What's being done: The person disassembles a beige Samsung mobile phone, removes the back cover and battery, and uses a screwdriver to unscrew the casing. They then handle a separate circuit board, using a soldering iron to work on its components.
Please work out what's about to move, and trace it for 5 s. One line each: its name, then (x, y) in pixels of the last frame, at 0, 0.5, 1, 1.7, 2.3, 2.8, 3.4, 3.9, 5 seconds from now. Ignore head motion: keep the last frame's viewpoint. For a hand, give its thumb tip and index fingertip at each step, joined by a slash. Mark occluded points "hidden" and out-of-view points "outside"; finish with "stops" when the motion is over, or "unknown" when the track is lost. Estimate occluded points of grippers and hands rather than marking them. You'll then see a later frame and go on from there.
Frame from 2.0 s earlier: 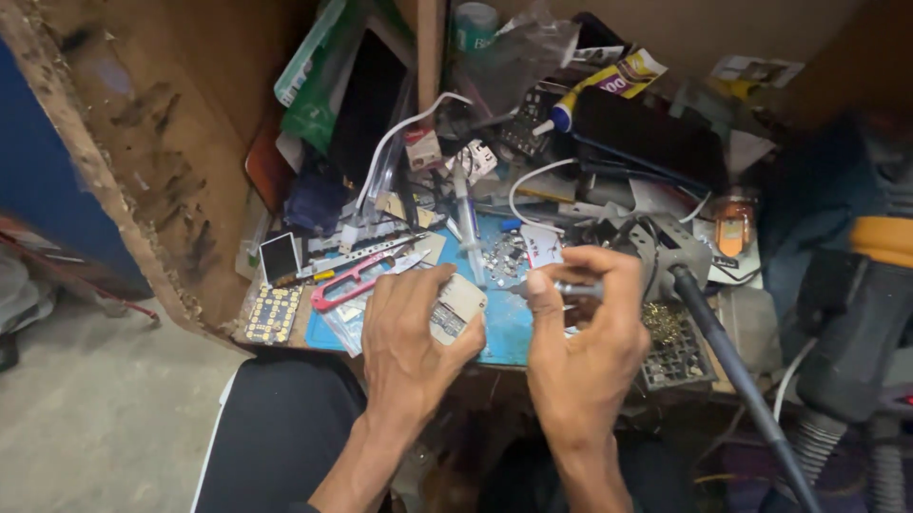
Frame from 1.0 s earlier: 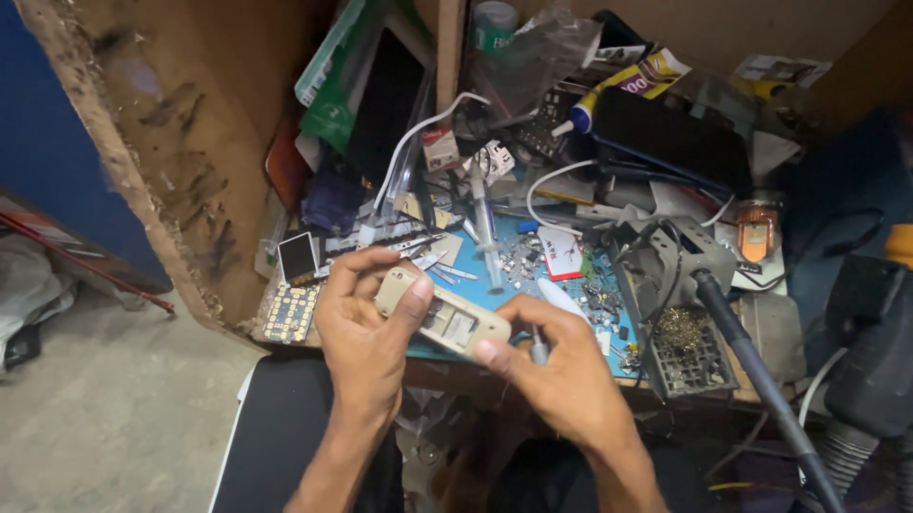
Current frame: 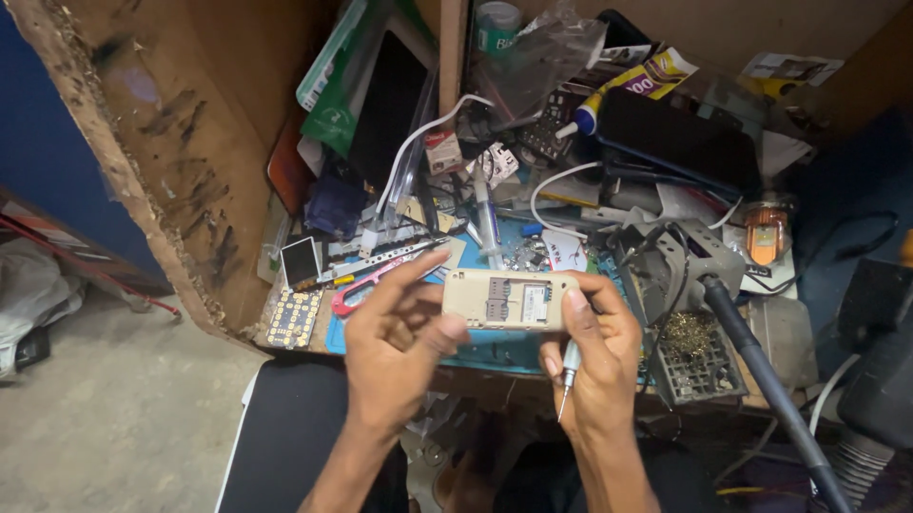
beige Samsung mobile phone: (508, 301) (501, 297) (492, 303) (523, 307) (514, 315) (483, 335) (501, 316) (501, 313) (499, 296)
silver precision screwdriver: (571, 365) (563, 356) (562, 361) (543, 346) (530, 358) (544, 383) (563, 372) (554, 370) (547, 357)
left hand: (460, 316)/(443, 254) (474, 324)/(450, 266) (449, 303)/(451, 271) (471, 338)/(476, 322) (480, 324)/(456, 271) (447, 305)/(420, 257) (472, 319)/(428, 254) (487, 328)/(482, 279) (481, 326)/(466, 260)
right hand: (576, 295)/(557, 284) (564, 300)/(552, 266) (547, 308)/(545, 275) (586, 308)/(551, 262) (546, 320)/(554, 261) (512, 335)/(493, 316) (533, 322)/(520, 301) (515, 333)/(506, 308) (510, 331)/(509, 282)

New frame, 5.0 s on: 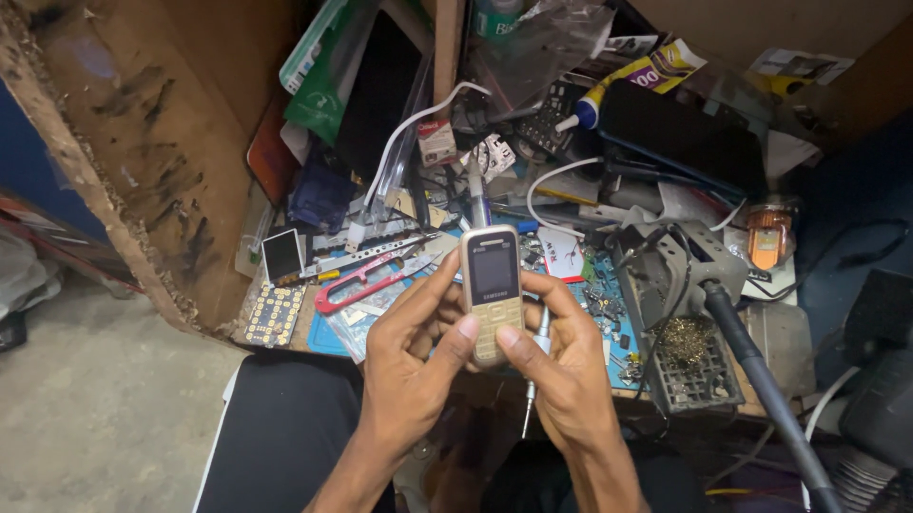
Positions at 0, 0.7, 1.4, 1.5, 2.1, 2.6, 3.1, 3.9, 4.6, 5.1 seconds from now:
beige Samsung mobile phone: (492, 295) (486, 292) (487, 289) (487, 288) (487, 286) (491, 285) (488, 282) (476, 283) (478, 286) (496, 297)
left hand: (472, 325)/(459, 256) (475, 330)/(452, 254) (476, 335)/(454, 251) (477, 338)/(457, 252) (481, 343)/(458, 248) (478, 351)/(461, 250) (478, 345)/(450, 237) (485, 319)/(439, 243) (487, 323)/(444, 249) (501, 339)/(467, 261)

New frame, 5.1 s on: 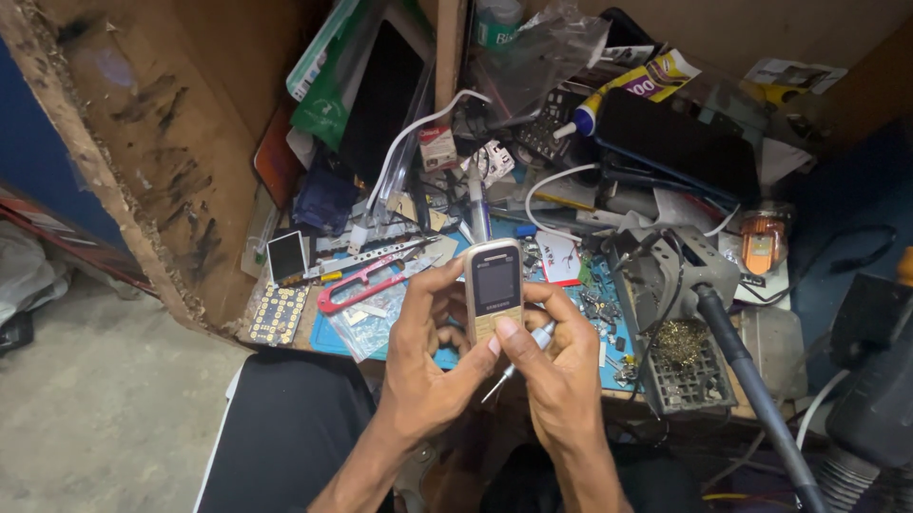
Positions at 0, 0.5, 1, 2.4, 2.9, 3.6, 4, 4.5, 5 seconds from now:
beige Samsung mobile phone: (495, 299) (488, 295) (491, 291) (486, 295) (486, 297) (477, 283) (413, 307) (405, 302) (442, 312)
silver precision screwdriver: (528, 351) (527, 355) (521, 356) (521, 353) (527, 352) (527, 363) (527, 370) (512, 324) (524, 365)
left hand: (499, 340)/(467, 263) (495, 334)/(458, 259) (491, 334)/(460, 247) (473, 314)/(464, 282) (471, 318)/(463, 289) (475, 325)/(408, 232) (372, 281)/(401, 231) (351, 279)/(396, 224) (398, 287)/(403, 275)
right hand: (504, 324)/(503, 289) (511, 322)/(506, 287) (512, 320)/(509, 282) (504, 323)/(501, 284) (506, 315)/(501, 287) (505, 319)/(500, 275) (523, 318)/(501, 296) (430, 380)/(445, 326) (467, 347)/(464, 316)

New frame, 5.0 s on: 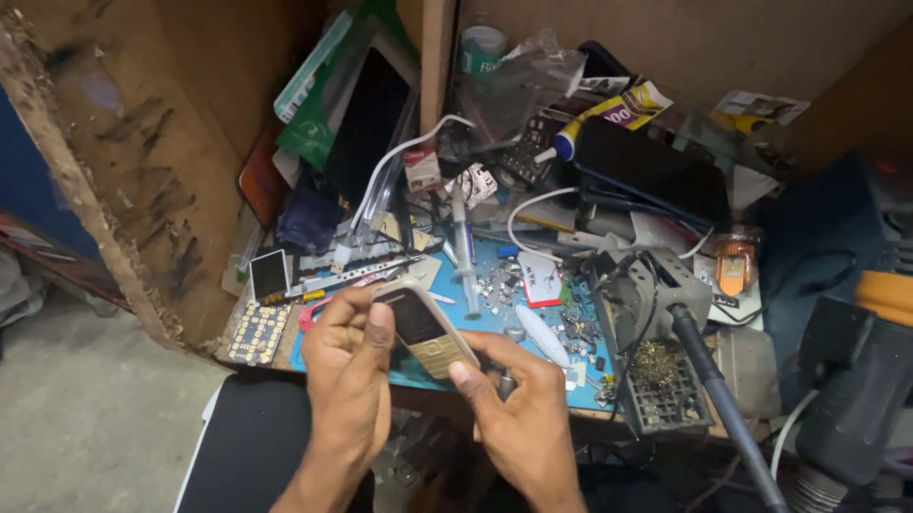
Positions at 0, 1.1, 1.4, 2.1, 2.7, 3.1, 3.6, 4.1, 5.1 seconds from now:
beige Samsung mobile phone: (425, 331) (452, 266) (513, 203) (626, 115) (664, 123) (657, 127) stops
silver precision screwdriver: (506, 385) hidden hidden (497, 337) (481, 340) (477, 340) (479, 340) (492, 337) (583, 380)
left hand: (381, 305)/(387, 293) (412, 290)/(413, 265) (454, 201)/(469, 182) (572, 106)/(592, 91) (610, 96)/(631, 90) (593, 119)/(607, 117) (582, 214)/(598, 160) (605, 173)/(602, 146) (509, 391)/(531, 386)
right hand: (450, 366)/(448, 335) (484, 320)/(472, 300) (475, 322)/(461, 307) (454, 338)/(447, 322) (443, 342)/(436, 327) (440, 342)/(433, 326) (439, 342)/(431, 328) (451, 341)/(445, 327) (617, 352)/(586, 317)

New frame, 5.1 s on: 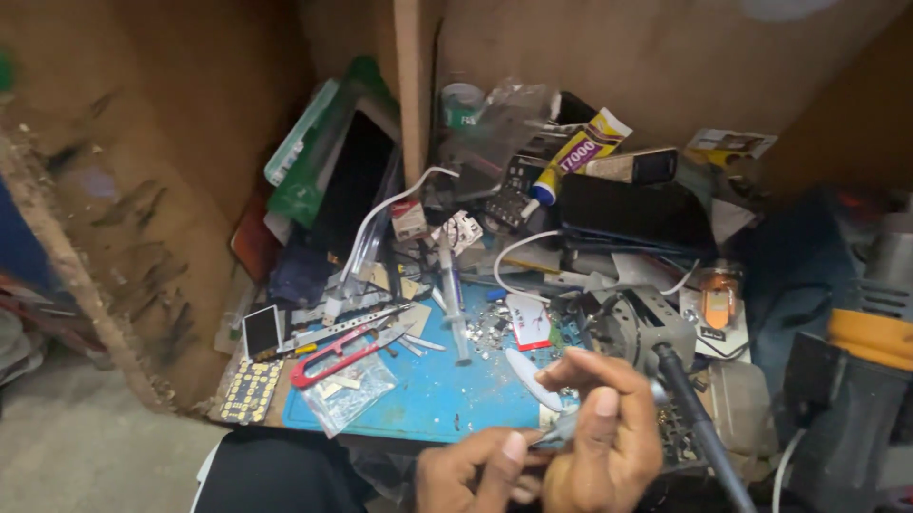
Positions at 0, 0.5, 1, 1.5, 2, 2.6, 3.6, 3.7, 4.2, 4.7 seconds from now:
silver precision screwdriver: (578, 422) (544, 372) (534, 380) (531, 376) (526, 375) (521, 377) (511, 376) (510, 375) (509, 377) (524, 348)
small white-framed LCD screen: (261, 332) (261, 332) (261, 332) (261, 332) (261, 332) (261, 332) hidden hidden (250, 354) (378, 385)
left hand: (508, 433)/(531, 426) (487, 412)/(493, 415) (393, 392)/(389, 370) (285, 427)/(257, 387) (289, 415)/(277, 387) (310, 396)/(275, 347) (265, 363)/(262, 304) (270, 361)/(256, 307) (271, 376)/(231, 319) (395, 414)/(370, 347)
right hand: (609, 392)/(577, 355) (520, 382)/(555, 323) (510, 376)/(544, 334) (510, 372)/(541, 330) (510, 370)/(537, 327) (502, 372)/(527, 330) (489, 378)/(512, 330) (487, 378)/(511, 327) (487, 377)/(510, 329) (518, 364)/(515, 330)

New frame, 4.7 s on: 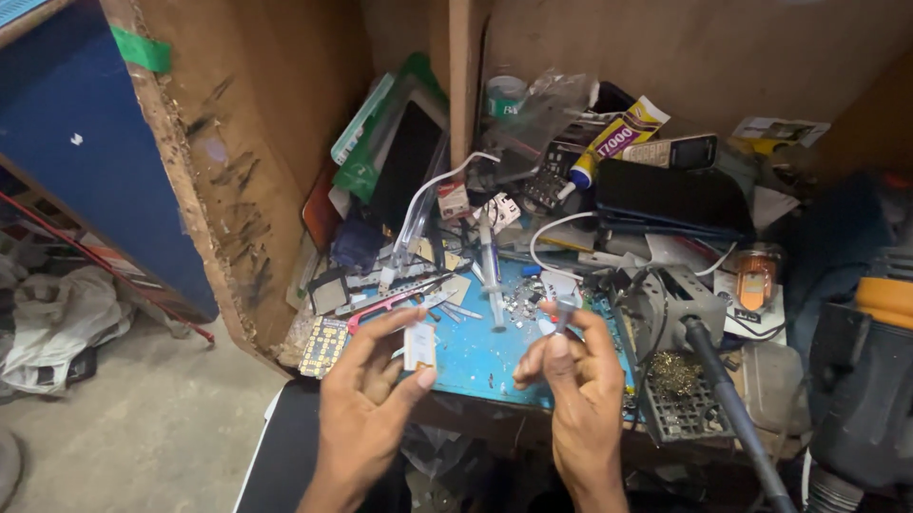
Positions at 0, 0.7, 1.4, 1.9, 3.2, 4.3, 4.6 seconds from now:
silver precision screwdriver: (556, 325) (535, 300) (517, 262) (514, 277) stops
small white-framed LCD screen: (419, 346) (458, 365) (478, 373) (490, 381) (457, 388) (537, 348) (551, 339)
phone circuit board with gold keypad contacts: (325, 331) (325, 331) (325, 331) (325, 331) (508, 324) (496, 356) (496, 356)
left hand: (433, 377)/(412, 316) (479, 396)/(449, 339) (494, 397)/(472, 342) (503, 411)/(484, 346) (479, 405)/(453, 359) (510, 380)/(484, 318) (484, 378)/(476, 322)
right hand: (550, 338)/(548, 309) (534, 347)/(528, 297) (525, 314)/(511, 266) (361, 394)/(343, 360) (555, 368)/(537, 343) (550, 357)/(543, 345) (566, 351)/(562, 339)

